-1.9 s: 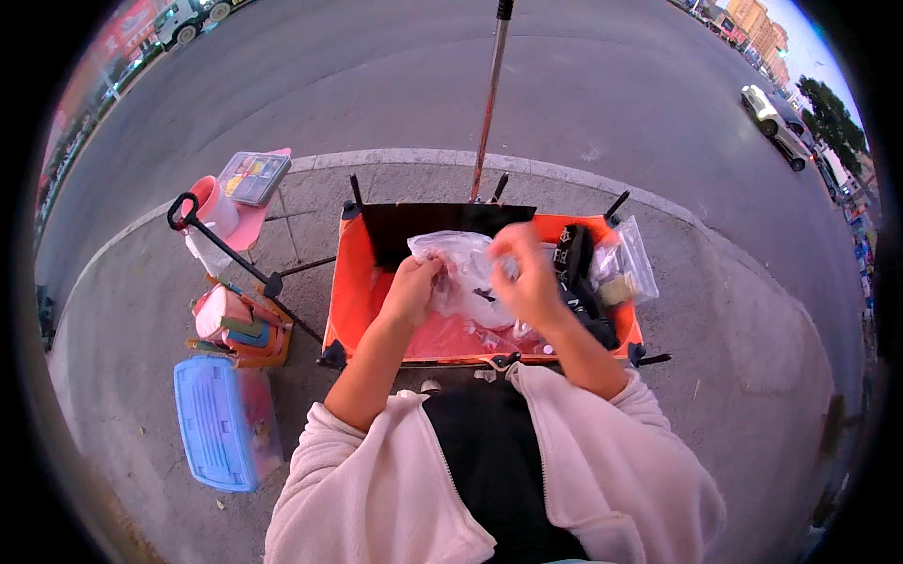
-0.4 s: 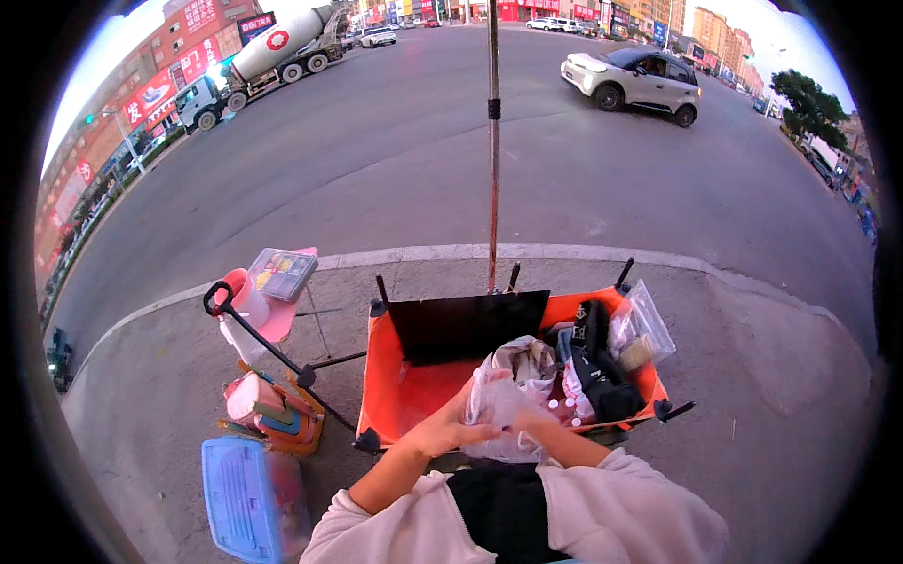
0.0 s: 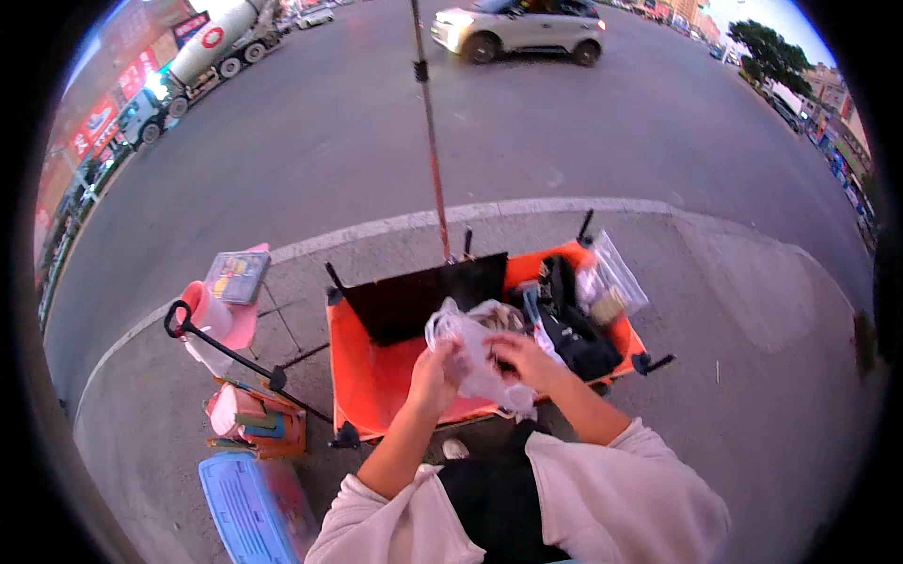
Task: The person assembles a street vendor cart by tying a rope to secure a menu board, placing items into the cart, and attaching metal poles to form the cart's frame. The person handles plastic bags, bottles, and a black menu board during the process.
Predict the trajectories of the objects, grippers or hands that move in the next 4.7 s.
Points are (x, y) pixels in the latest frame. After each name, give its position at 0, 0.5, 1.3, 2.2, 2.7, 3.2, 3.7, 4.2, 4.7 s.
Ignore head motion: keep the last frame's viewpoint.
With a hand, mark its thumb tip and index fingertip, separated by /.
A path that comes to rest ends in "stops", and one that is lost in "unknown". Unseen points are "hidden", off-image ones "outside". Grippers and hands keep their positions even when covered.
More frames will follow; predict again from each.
translucent white plastic bag: (477, 360) (572, 289) (580, 296) (588, 282) (583, 273) (576, 274) (543, 278) (538, 286) (536, 287)
small black pole connector: hidden (584, 277) (599, 208) (597, 215) stops
left hand: (456, 343)/(464, 340) (548, 297)/(561, 292) (562, 302)/(570, 302) (564, 287)/(570, 287) (556, 281)/(562, 281) (551, 280)/(557, 281) (520, 289)/(525, 289) (517, 300)/(521, 298) (515, 304)/(519, 302)
right hand: (501, 353)/(490, 347) (580, 280)/(579, 266) (597, 217)/(596, 213) stops

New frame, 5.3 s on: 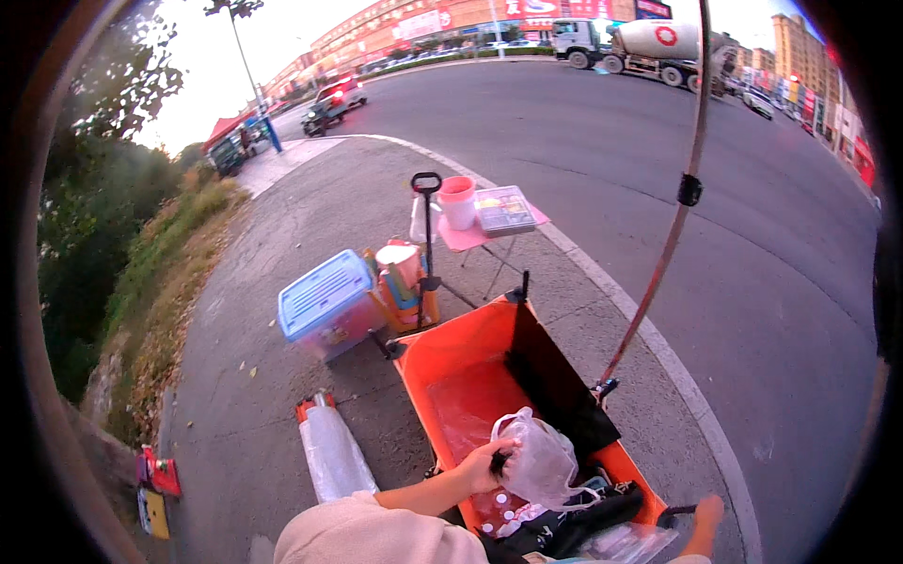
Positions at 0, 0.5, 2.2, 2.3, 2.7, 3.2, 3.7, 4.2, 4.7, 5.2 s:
translucent white plastic bag: (538, 460) (543, 435) (514, 422) (514, 423) (494, 424) (499, 429) (497, 430) (494, 426) stops
small black pole connector: hidden (531, 454) (617, 383) (618, 384) (622, 386) (617, 380) (611, 380) (616, 384) stops
small black pole connector: hidden hidden (479, 423) (478, 424) (469, 427) (460, 422) (465, 423) (453, 425) stops
left hand: (510, 442)/(515, 446) (524, 437)/(538, 439) (494, 411)/(500, 421) (493, 412)/(500, 421) (482, 414)/(489, 424) (475, 408)/(483, 417) (478, 409)/(486, 418) (463, 409)/(474, 416) stops
right hand: (699, 504)/(711, 499) (552, 466)/(558, 449) (611, 389)/(626, 386) (611, 392)/(626, 387) (615, 394)/(627, 391) (611, 385)/(622, 380) (610, 379)/(623, 379) (617, 376)/(627, 379) (618, 378)/(624, 384) (620, 382)/(627, 390)

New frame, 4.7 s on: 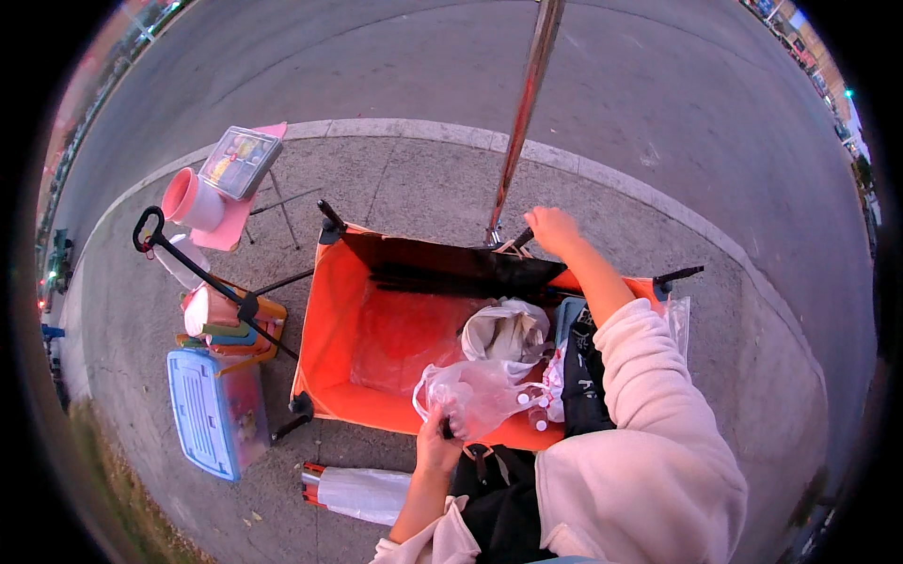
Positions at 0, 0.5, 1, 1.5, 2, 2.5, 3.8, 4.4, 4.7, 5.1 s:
translucent white plastic bag: (471, 396) (472, 387) (465, 388) (461, 373) (420, 351) (364, 323) (305, 270) (343, 278) stops
small black pole connector: (447, 427) (444, 423) (437, 423) (442, 399) (423, 374) (364, 223) (339, 201) (334, 200) (337, 201) (330, 200)
left hand: (435, 408)/(451, 401) (436, 399)/(449, 395) (428, 401)/(443, 398) (418, 383)/(435, 373) (385, 366)/(404, 347) (373, 316)/(376, 318) (343, 207)/(336, 196) (336, 244)/(330, 237) (346, 243)/(352, 223) (340, 247)/(339, 228)
right hand: (529, 218)/(538, 217) (532, 218)/(542, 219) (521, 237)/(532, 245) (484, 319)/(484, 310) (417, 390)/(410, 369) (363, 211)/(361, 212) (337, 205)/(342, 194) (331, 203)/(332, 195) (334, 205)/(336, 194) (323, 205)/(329, 194)

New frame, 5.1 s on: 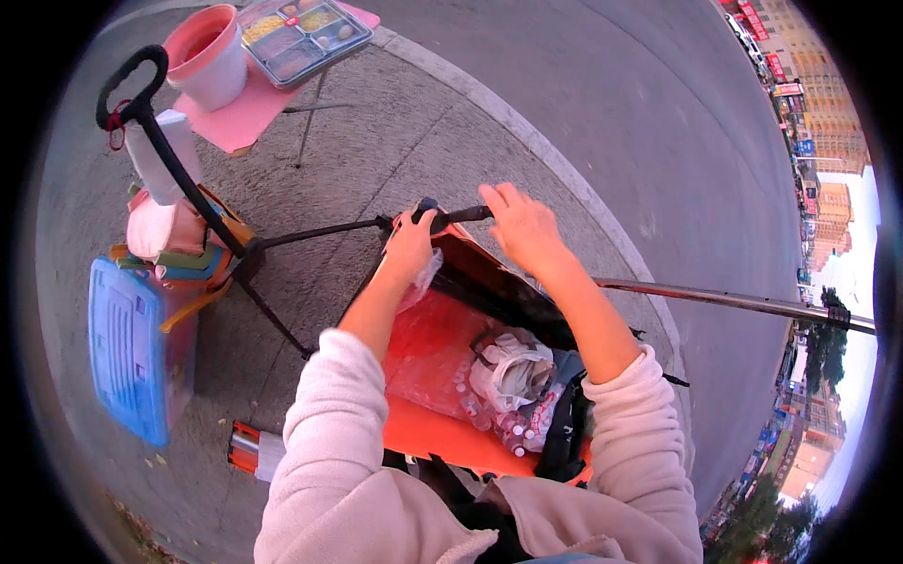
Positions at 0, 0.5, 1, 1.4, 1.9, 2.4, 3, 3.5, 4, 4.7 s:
translucent white plastic bag: (422, 279) (429, 375) (423, 423) (400, 400) (433, 454) (523, 557) outside (552, 546) (546, 560) (534, 502)
left hand: (426, 239)/(432, 214) (452, 384)/(445, 364) (420, 416)/(419, 406) (416, 423)/(415, 416) (407, 438)/(408, 434) outside outside (465, 546)/(458, 528) (460, 545)/(460, 541) (464, 530)/(477, 511)
right hand: (486, 216)/(496, 203) (483, 205)/(499, 192) (491, 196)/(506, 183) (482, 197)/(498, 190) (460, 404)/(447, 418) (447, 515)/(432, 513) (480, 550)/(472, 549) (475, 558)/(466, 557) outside/(478, 562) (562, 507)/(558, 497)

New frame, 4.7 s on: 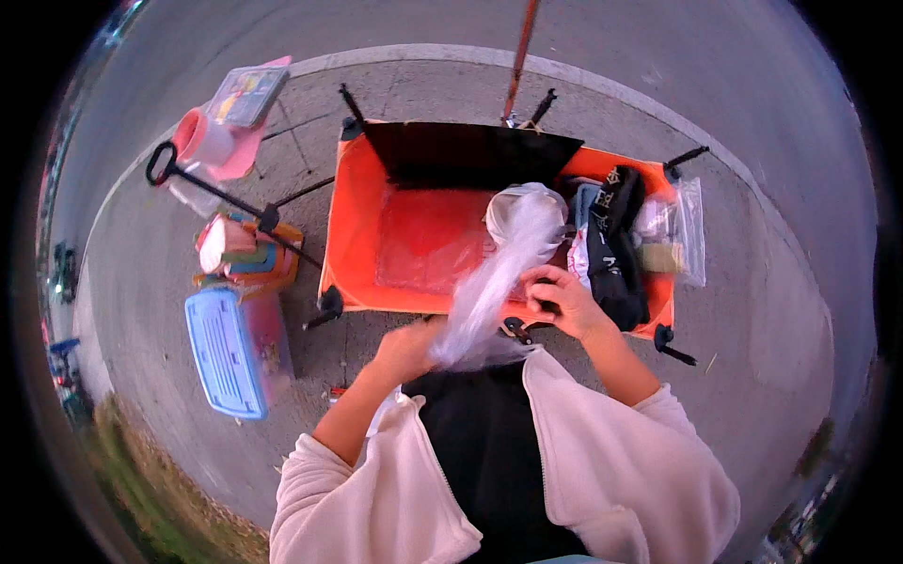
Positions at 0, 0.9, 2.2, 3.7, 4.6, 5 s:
translucent white plastic bag: (494, 289) (525, 227) (518, 236) stops
small black pole connector: hidden hidden (486, 287) (327, 310) (325, 309) (318, 312)
left hand: (439, 351)/(446, 324) (512, 220)/(515, 215) (460, 270)/(477, 278) (339, 316)/(331, 301) stops
right hand: (534, 288)/(524, 278) (565, 282)/(562, 280) (478, 293)/(478, 268) (321, 315)/(337, 305) (325, 316)/(336, 302) (319, 321)/(318, 306)

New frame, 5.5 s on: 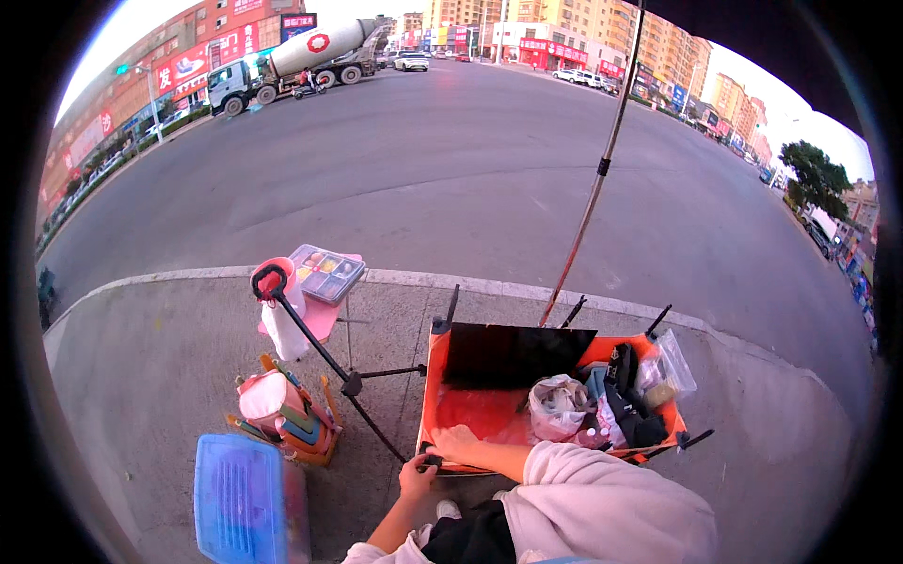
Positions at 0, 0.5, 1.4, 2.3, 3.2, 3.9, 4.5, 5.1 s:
small black pole connector: hidden hidden (514, 464) (602, 450) (595, 448) (596, 448) (593, 448) (599, 440)
left hand: (434, 468)/(424, 457) (412, 471)/(411, 466) (507, 442)/(524, 453) (598, 459)/(597, 448) (592, 459)/(594, 450) (602, 457)/(601, 452) (536, 431)/(534, 430) (570, 412)/(571, 413)
right hand: (435, 455)/(438, 438) (427, 452)/(431, 437) (510, 471)/(513, 459) (609, 452)/(607, 443) (601, 446)/(605, 438) (600, 450)/(602, 437) (598, 448)/(593, 433) (594, 443)/(596, 431)

